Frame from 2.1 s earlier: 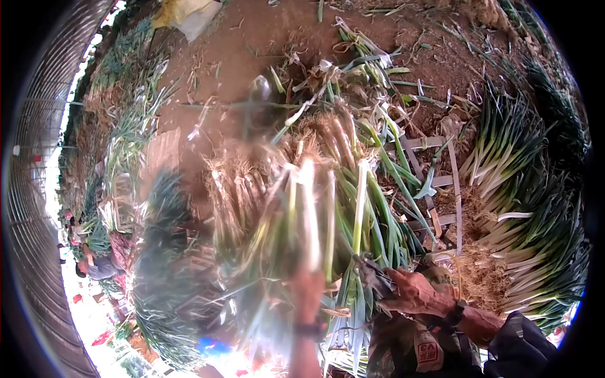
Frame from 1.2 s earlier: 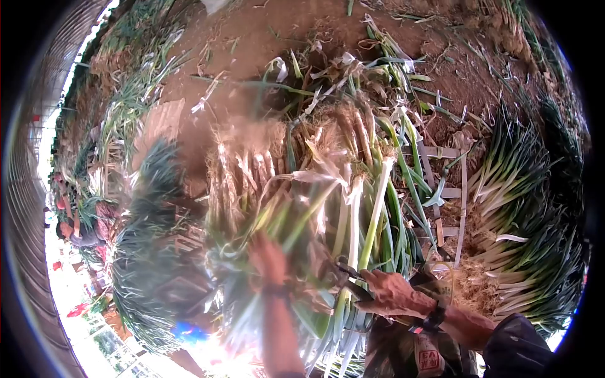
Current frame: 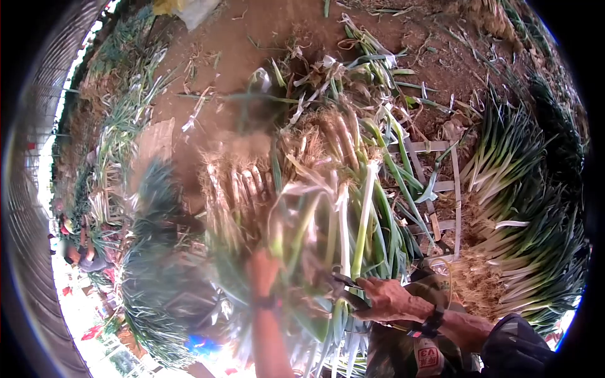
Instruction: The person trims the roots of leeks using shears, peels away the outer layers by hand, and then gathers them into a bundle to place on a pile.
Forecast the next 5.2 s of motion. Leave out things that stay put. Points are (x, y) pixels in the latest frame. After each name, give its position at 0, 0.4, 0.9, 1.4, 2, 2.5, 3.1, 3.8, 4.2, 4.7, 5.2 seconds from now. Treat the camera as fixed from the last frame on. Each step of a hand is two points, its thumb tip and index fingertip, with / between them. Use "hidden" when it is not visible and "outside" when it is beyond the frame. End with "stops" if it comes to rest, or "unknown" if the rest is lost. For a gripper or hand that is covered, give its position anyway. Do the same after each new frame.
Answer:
metal shears with dark handles: (345, 288) (346, 308) (334, 305) (324, 271) (311, 238) (350, 303) (361, 300) (356, 258) (367, 259) (358, 279) (358, 285)
single leek: (276, 248) (295, 278) (292, 278) (293, 269) (292, 268) (277, 269) (315, 272) (303, 260) (321, 265) (335, 264) (335, 264)
left hand: (276, 260)/(271, 257) (298, 299)/(287, 288) (293, 293)/(290, 290) (295, 281)/(288, 278) (304, 276)/(294, 274) (284, 279)/(277, 271) (289, 264)/(295, 266) (306, 264)/(295, 258) (322, 272)/(314, 265) (314, 269)/(292, 259) (277, 248)/(274, 240)
right hand: (355, 312)/(351, 283) (360, 334)/(366, 308) (345, 327)/(354, 309) (326, 291)/(342, 274) (324, 254)/(315, 232) (365, 331)/(362, 304) (377, 324)/(380, 294) (368, 282)/(373, 261) (379, 285)/(381, 259) (373, 301)/(370, 279) (367, 311)/(371, 278)

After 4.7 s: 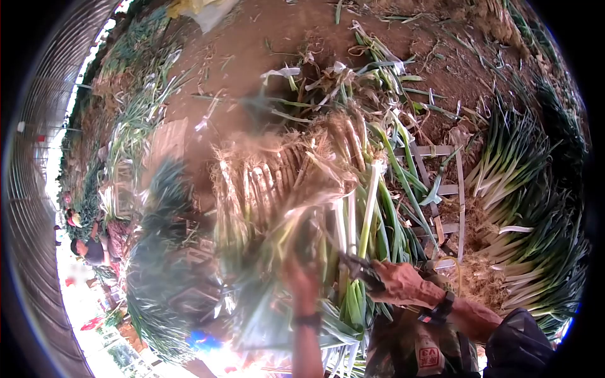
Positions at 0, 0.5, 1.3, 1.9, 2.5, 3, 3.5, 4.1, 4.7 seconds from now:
metal shears with dark handles: (360, 270) (360, 277) (359, 286) (352, 293) (343, 292) (326, 257) (329, 252) (315, 232) (347, 274)
bunch of leeks: hidden hidden (275, 235) (291, 258) (302, 266) (303, 259) (302, 264) stops
left hand: (318, 262)/(298, 252) (284, 242)/(281, 235) (280, 238)/(270, 228) (293, 276)/(284, 264) (311, 276)/(295, 265) (316, 268)/(298, 263) (311, 278)/(299, 274) (314, 277)/(300, 273) (313, 277)/(299, 280)
right hand: (373, 293)/(372, 271) (368, 301)/(372, 270) (368, 308)/(368, 277) (361, 316)/(364, 290) (353, 310)/(361, 293) (332, 277)/(338, 258) (335, 274)/(335, 251) (325, 247)/(325, 235) (360, 293)/(363, 272)

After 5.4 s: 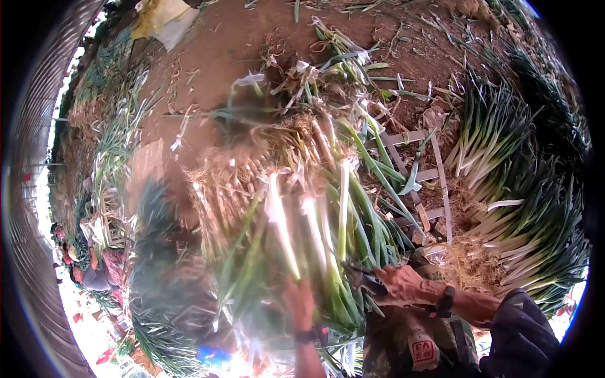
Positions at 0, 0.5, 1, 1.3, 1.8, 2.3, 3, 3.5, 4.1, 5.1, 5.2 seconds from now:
metal shears with dark handles: (365, 280) (400, 258) (423, 223) (425, 212) (432, 208) stops
bunch of leeks: (296, 274) (319, 266) (332, 253) (324, 255) (330, 252) (330, 247) (338, 264) (360, 273) (366, 269) (358, 269) (357, 267)
left hand: (304, 282)/(301, 283) (322, 275)/(307, 268) (341, 261)/(313, 247) (333, 261)/(305, 248) (344, 258)/(329, 252) (345, 259)/(332, 253) (329, 273)/(323, 271) (351, 288)/(342, 270) (322, 257)/(313, 252) (378, 281)/(365, 263) (372, 283)/(359, 264)
right hand: (378, 300)/(380, 274) (404, 276)/(412, 246) (431, 240)/(438, 221) (430, 225)/(439, 215) (380, 242)/(376, 233) (343, 236)/(339, 234) (346, 267)/(339, 257) (364, 275)/(353, 263) (368, 271)/(357, 256) (351, 283)/(349, 264) (357, 299)/(346, 266)

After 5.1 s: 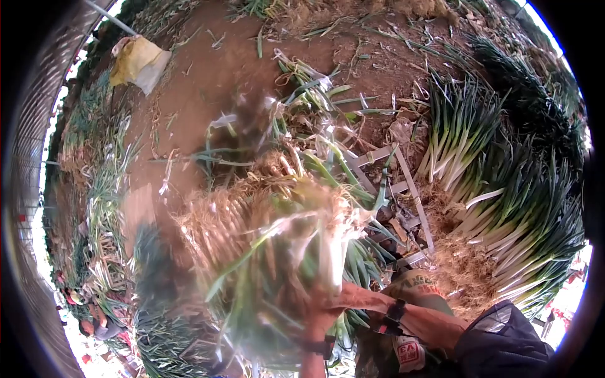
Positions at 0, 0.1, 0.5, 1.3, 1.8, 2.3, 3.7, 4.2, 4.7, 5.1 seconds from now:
bunch of leeks: (329, 288) (324, 287) (305, 305) (350, 352) (351, 358) (297, 346) (251, 340) (212, 371) outside outside
peeled leek skins and leaves: hidden hidden hidden (316, 262) (345, 140) (321, 119) (341, 158) stops
left hand: (348, 297)/(334, 283) (343, 299)/(329, 284) (331, 327)/(314, 311) (359, 375)/(338, 362) outside/(337, 367) (324, 369)/(314, 358) (277, 356)/(271, 337) (223, 377)/(204, 350) outside/(230, 371) outside/(179, 369)
right hand: (323, 301)/(322, 285) (322, 314)/(312, 287) (330, 284)/(309, 284) (342, 265)/(345, 263) (355, 97)/(351, 103) (331, 157)/(325, 127) (315, 350)/(298, 344) (374, 267)/(371, 260) (289, 326)/(269, 323) (370, 265)/(363, 257)

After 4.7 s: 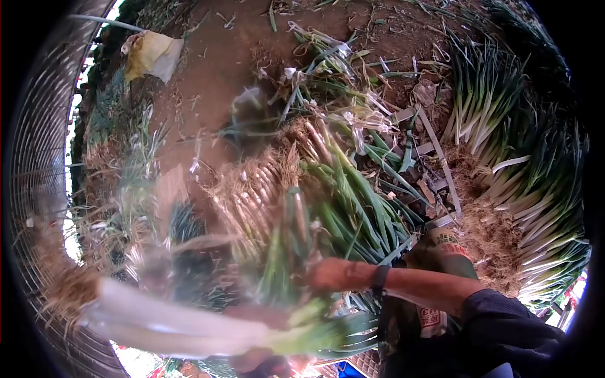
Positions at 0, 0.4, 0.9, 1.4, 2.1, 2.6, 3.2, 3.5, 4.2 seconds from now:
bunch of leeks: (236, 335) (224, 344) (222, 238) (360, 257) (365, 262) (360, 264) stops
left hand: (269, 354)/(251, 318) (229, 353)/(204, 319) (218, 254)/(205, 239) (391, 254)/(396, 249) (356, 256)/(353, 255) (346, 268)/(348, 267) (347, 270)/(342, 269) (321, 265)/(320, 270) (292, 244)/(290, 238)
right hand: (316, 283)/(296, 280) (395, 224)/(389, 216) (376, 260)/(359, 227) (434, 274)/(416, 244) (436, 272)/(430, 251) (437, 269)/(428, 249) (435, 268)/(427, 250) (434, 272)/(429, 252) (442, 275)/(436, 254)

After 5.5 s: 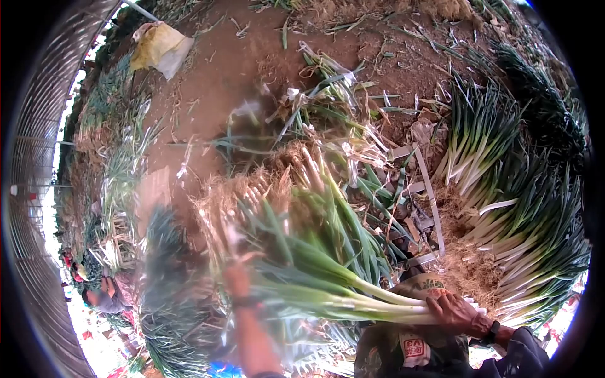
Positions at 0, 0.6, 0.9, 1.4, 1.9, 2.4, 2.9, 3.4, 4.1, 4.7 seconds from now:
bunch of leeks: (354, 299) (362, 295) (360, 292) (381, 276) (407, 253) (453, 221) (450, 226) (423, 236) (522, 154) (491, 145)
left hand: (243, 263)/(239, 268) (70, 192)/(78, 197) (65, 50)/(75, 44) (217, 222)/(204, 205) (346, 288)/(349, 280) (394, 269)/(389, 261) (398, 250)/(392, 244) (443, 255)/(432, 246) (501, 222)/(500, 209) (413, 276)/(409, 270)
right hand: (431, 319)/(430, 296) (444, 315)/(438, 295) (441, 317)/(436, 296) (445, 334)/(443, 313) (464, 333)/(455, 313) (491, 309)/(472, 305) (493, 317)/(475, 312) (463, 307)/(468, 283) (524, 211)/(529, 197) (464, 222)/(466, 222)

